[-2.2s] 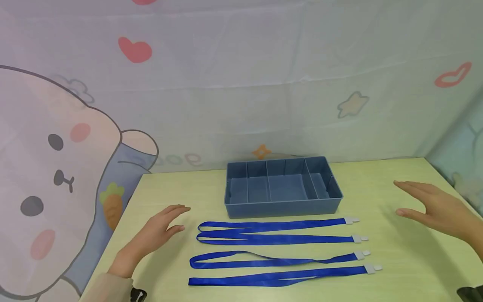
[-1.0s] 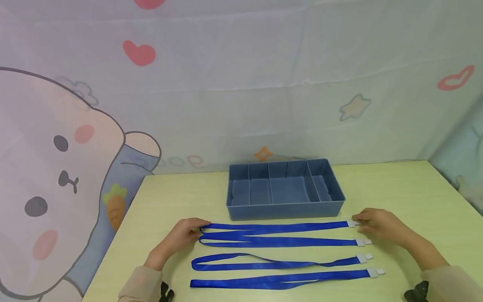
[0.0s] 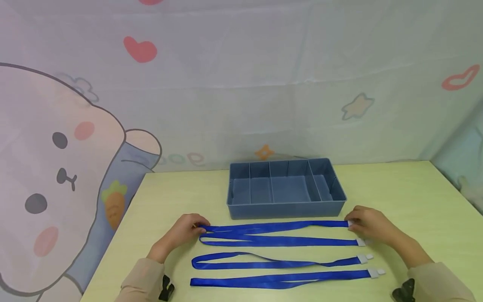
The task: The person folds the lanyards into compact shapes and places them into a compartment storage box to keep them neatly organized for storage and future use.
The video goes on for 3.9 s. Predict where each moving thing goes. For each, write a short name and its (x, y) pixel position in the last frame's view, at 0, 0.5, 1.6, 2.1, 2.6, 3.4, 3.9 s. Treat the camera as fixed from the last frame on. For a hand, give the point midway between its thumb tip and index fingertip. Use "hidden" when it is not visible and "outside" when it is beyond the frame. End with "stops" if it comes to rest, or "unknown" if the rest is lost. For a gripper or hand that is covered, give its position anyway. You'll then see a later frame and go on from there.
blue lanyard with white clip: (277, 226) (278, 227) (287, 215) (295, 203) (299, 215) (294, 228) (291, 237)
left hand: (208, 223) (207, 222) (202, 217) (202, 208) (209, 204) (229, 200) (251, 197)
right hand: (338, 220) (340, 219) (362, 205) (372, 194) (376, 189) (355, 187) (328, 193)

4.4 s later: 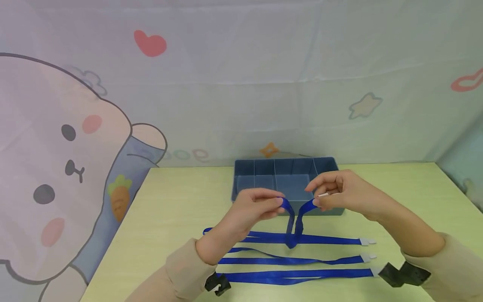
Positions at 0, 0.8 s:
blue lanyard with white clip: (294, 228) (303, 224)
left hand: (278, 196) (292, 200)
right hand: (305, 194) (291, 192)

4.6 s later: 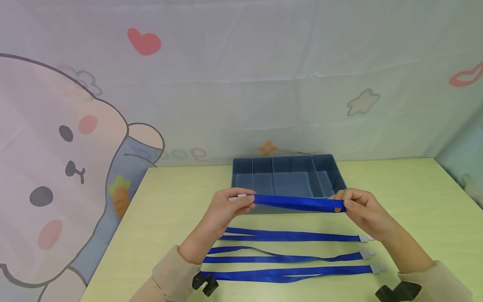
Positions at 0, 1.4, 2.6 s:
left hand: (251, 194) (250, 201) (264, 198)
right hand: (336, 201) (332, 206) (322, 196)

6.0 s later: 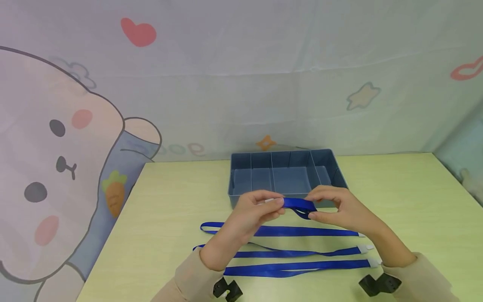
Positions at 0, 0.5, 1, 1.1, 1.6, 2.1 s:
blue lanyard with white clip: (297, 206) (301, 203) (301, 209) (301, 212) (301, 215) (302, 211)
left hand: (278, 197) (283, 204) (277, 204) stops
right hand: (302, 205) (306, 189) (309, 209) (312, 214) (316, 215) (317, 210)

